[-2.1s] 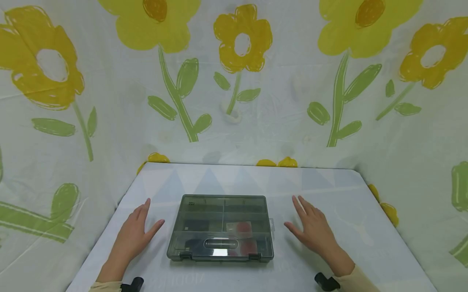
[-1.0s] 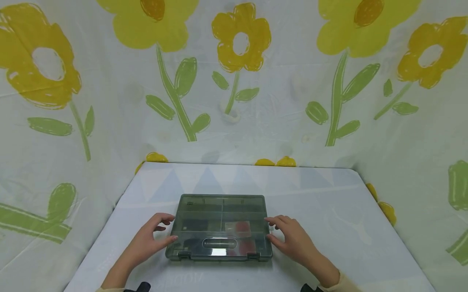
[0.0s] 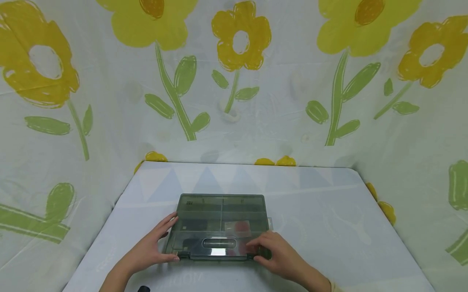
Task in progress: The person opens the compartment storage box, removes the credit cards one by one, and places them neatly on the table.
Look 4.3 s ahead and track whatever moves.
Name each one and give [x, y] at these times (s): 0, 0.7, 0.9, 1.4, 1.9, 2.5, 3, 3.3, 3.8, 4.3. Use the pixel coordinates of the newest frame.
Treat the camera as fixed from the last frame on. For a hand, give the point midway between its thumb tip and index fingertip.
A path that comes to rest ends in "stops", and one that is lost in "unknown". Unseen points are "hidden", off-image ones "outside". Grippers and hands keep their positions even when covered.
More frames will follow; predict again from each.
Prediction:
right hand: [249, 255] [249, 263] [250, 264] [252, 264] [252, 270] [250, 272] [248, 270] [242, 263] [230, 258] [211, 255]

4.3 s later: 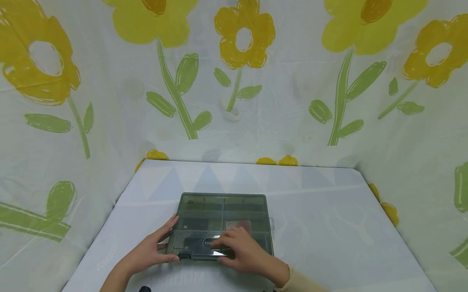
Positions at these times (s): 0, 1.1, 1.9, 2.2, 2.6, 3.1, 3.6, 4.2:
right hand: [212, 255] [183, 258] [181, 260] [181, 266] [181, 272] [180, 270] [192, 259] [221, 252]

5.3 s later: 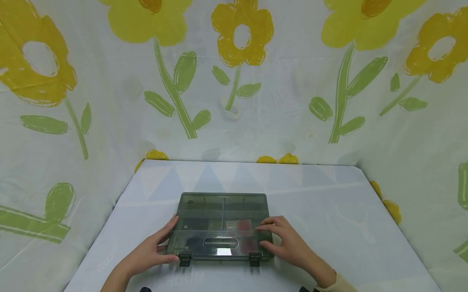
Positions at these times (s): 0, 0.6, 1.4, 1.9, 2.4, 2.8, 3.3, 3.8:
left hand: [177, 236] [177, 236] [177, 238] [177, 236] [173, 228] [169, 219] [169, 196] [170, 180]
right hand: [257, 238] [261, 246] [264, 245] [264, 243] [267, 233] [268, 222] [271, 196] [271, 179]

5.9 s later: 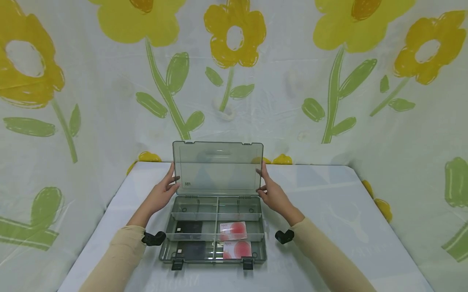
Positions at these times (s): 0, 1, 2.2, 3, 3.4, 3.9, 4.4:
left hand: [173, 174] [176, 180] [177, 187] [176, 190] [175, 193] [174, 194] [175, 202]
right hand: [259, 177] [256, 183] [255, 188] [256, 190] [257, 192] [257, 196] [255, 203]

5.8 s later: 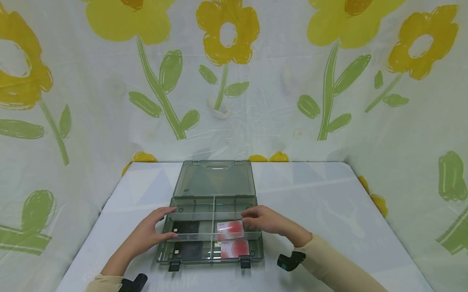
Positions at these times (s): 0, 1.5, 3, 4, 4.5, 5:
right hand: [240, 220] [236, 223] [229, 215] [226, 222] [230, 219] [238, 217]

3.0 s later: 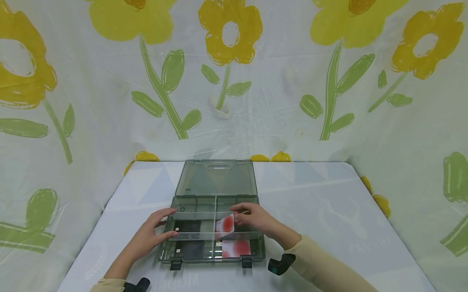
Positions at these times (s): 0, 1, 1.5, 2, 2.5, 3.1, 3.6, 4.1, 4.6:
red and white credit card: [225, 225] [226, 226] [228, 222] [235, 221] [246, 217] [266, 212] [281, 208] stops
right hand: [230, 214] [227, 221] [231, 218] [239, 217] [250, 213] [272, 207] [286, 203] stops

